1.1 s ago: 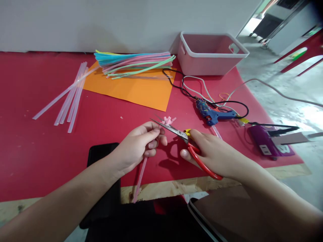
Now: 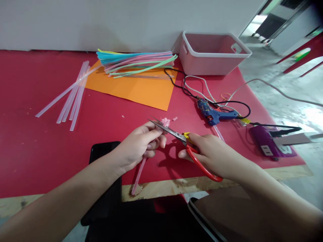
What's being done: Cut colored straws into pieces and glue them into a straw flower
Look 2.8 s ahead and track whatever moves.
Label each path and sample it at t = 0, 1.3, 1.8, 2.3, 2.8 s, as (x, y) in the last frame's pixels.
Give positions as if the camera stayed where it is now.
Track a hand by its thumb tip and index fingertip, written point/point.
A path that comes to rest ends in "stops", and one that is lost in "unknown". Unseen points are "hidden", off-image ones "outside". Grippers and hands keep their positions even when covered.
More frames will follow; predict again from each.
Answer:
right hand: (178, 151)/(194, 151) (180, 152)/(196, 151) (180, 151)/(191, 146) (178, 152)/(189, 146) (181, 149)/(189, 149)

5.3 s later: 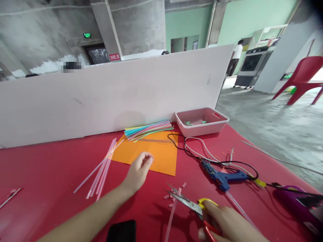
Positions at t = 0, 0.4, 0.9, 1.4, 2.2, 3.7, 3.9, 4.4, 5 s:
red and yellow scissors: (201, 212) (193, 221) (194, 228) (190, 230) (192, 223) (190, 220) (189, 222) (191, 226) (195, 221)
pink straw: (171, 216) (159, 237) outside outside (154, 241) outside outside outside outside
left hand: (151, 157)/(153, 159) (166, 200)/(166, 208) (167, 211)/(164, 217) (166, 211)/(160, 219) (161, 197)/(160, 207) (166, 205)/(166, 219) (166, 206)/(167, 219) (167, 206)/(166, 220) (164, 205)/(166, 217)
right hand: (200, 227)/(208, 228) (189, 234)/(199, 241) outside (181, 239)/outside (189, 216)/outside outside/(199, 235) outside/(198, 235) outside (189, 239)/(200, 238)

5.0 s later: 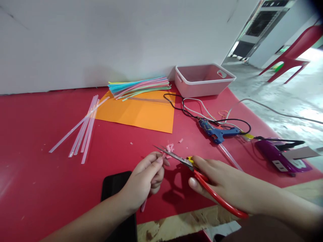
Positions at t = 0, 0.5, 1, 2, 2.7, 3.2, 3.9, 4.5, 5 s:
red and yellow scissors: (192, 167) (190, 170) (188, 171) (193, 165) (189, 170) (186, 169) stops
pink straw: (145, 202) (164, 161) (147, 204) (157, 176) (161, 158) (161, 156) (161, 157) (161, 158) (159, 153)
left hand: (163, 157)/(165, 166) (167, 157)/(163, 167) (172, 161)/(163, 170) (163, 157)/(167, 168) (167, 156)/(162, 167) (165, 156)/(163, 166) (165, 158)/(159, 166) (163, 159)/(161, 167) (159, 154)/(161, 162)
right hand: (188, 181)/(195, 178) (187, 189)/(192, 177) (185, 189)/(190, 179) (188, 180)/(198, 177) (183, 183)/(192, 178) (183, 180)/(194, 182) (182, 185)/(196, 179) (182, 183)/(196, 182) (183, 178)/(197, 176)

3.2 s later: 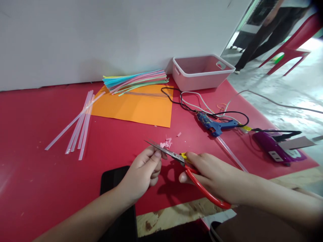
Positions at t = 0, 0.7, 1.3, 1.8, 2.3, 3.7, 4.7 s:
left hand: (162, 150)/(161, 160) (162, 152)/(157, 160) (161, 153)/(158, 161) (156, 148)/(158, 156) (161, 150)/(158, 157) (158, 149)/(161, 158) (166, 155)/(159, 161)
right hand: (180, 173)/(192, 174) (180, 178)/(194, 171) (179, 176)/(194, 174) (181, 171)/(194, 169) (178, 174)/(194, 168) (180, 168)/(195, 168) (180, 178)/(196, 172)

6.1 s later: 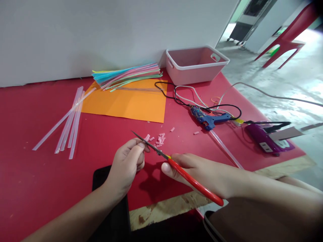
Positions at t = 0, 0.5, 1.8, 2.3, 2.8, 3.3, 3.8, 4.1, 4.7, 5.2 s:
red and yellow scissors: (169, 159) (172, 158) (179, 160) (179, 161) (180, 154) (181, 148) (183, 160) (181, 162) (179, 162) (179, 157)
pink straw: (145, 141) (148, 139) (150, 142) (150, 143) (150, 143) (145, 139) (151, 143) (152, 144) (151, 144) (146, 141)
left hand: (142, 144)/(143, 152) (144, 143)/(148, 152) (148, 145)/(150, 152) (146, 148)/(148, 155) (146, 146)/(149, 154) (146, 140)/(148, 142) (150, 145)/(145, 147) (151, 145)/(144, 148) (151, 145)/(141, 149) (148, 143)/(141, 145)
right hand: (159, 174)/(169, 178) (164, 169)/(183, 178) (172, 173)/(184, 177) (176, 184)/(184, 181) unknown

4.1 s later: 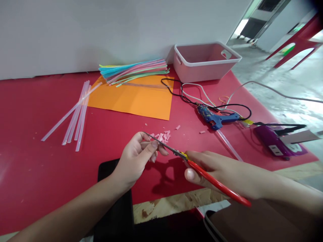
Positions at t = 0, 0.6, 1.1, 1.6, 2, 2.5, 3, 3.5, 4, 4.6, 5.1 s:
red and yellow scissors: (186, 159) (185, 160) (185, 154) (191, 153) (185, 162) (190, 167) (241, 141) (268, 129) (281, 124) (234, 129) (213, 142)
pink straw: (158, 140) (157, 140) (152, 137) hidden hidden hidden hidden hidden hidden hidden hidden
left hand: (157, 141)/(149, 144) (157, 141)/(147, 145) (154, 139)/(147, 141) (150, 132)/(147, 130) (161, 142)/(161, 140) (162, 144)/(151, 141) (148, 127)/(153, 121) (155, 136)/(156, 118) (191, 152)/(197, 131) (185, 151)/(194, 139) (159, 138)/(161, 139)
right hand: (182, 179)/(185, 170) (180, 176)/(182, 175) (181, 165)/(192, 177) (199, 140)/(197, 180) (190, 150)/(192, 189) (194, 154)/(197, 196) (267, 137)/(239, 174) (315, 125)/(248, 160) outside/(255, 151) (216, 140)/(242, 144) (210, 149)/(222, 144)

